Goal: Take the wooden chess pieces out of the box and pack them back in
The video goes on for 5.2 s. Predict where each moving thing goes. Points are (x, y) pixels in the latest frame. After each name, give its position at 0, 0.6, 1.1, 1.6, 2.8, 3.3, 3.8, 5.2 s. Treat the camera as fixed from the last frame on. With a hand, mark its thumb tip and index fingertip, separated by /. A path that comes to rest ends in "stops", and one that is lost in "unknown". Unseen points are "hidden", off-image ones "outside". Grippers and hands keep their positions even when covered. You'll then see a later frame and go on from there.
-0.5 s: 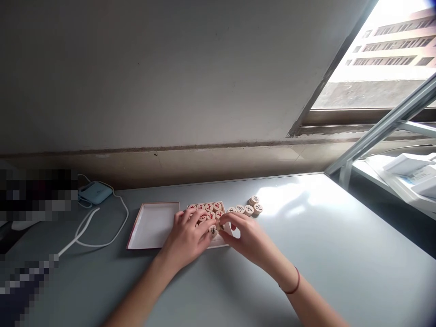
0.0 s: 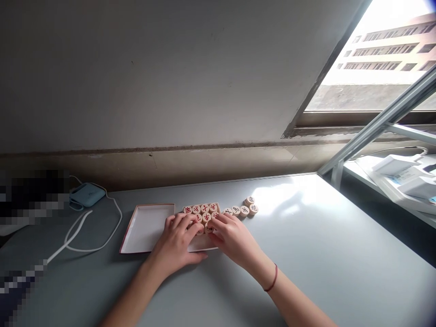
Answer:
round wooden chess piece: (204, 230) (199, 227) hidden hidden (190, 226) (190, 226) hidden hidden
round wooden chess piece: (210, 227) (200, 226) stops
round wooden chess piece: (250, 201) (246, 202) (222, 221) (215, 226) (209, 221) stops
round wooden chess piece: (228, 212) (228, 212) (229, 212) (229, 213) (218, 222) (218, 218) stops
round wooden chess piece: hidden hidden hidden hidden hidden (228, 214) (198, 228) (192, 236)
left hand: (203, 253)/(201, 234) (203, 246)/(197, 234) (220, 230)/(226, 214) (212, 230)/(214, 232) (194, 245)/(197, 247) (196, 240)/(198, 240) (192, 234)/(199, 223) (190, 241)/(195, 232)
right hand: (214, 232)/(211, 234) (249, 200)/(251, 205) (221, 227)/(218, 220) (234, 212)/(233, 207) (222, 223)/(218, 226) (232, 217)/(222, 209) (202, 227)/(202, 222) (196, 242)/(193, 244)

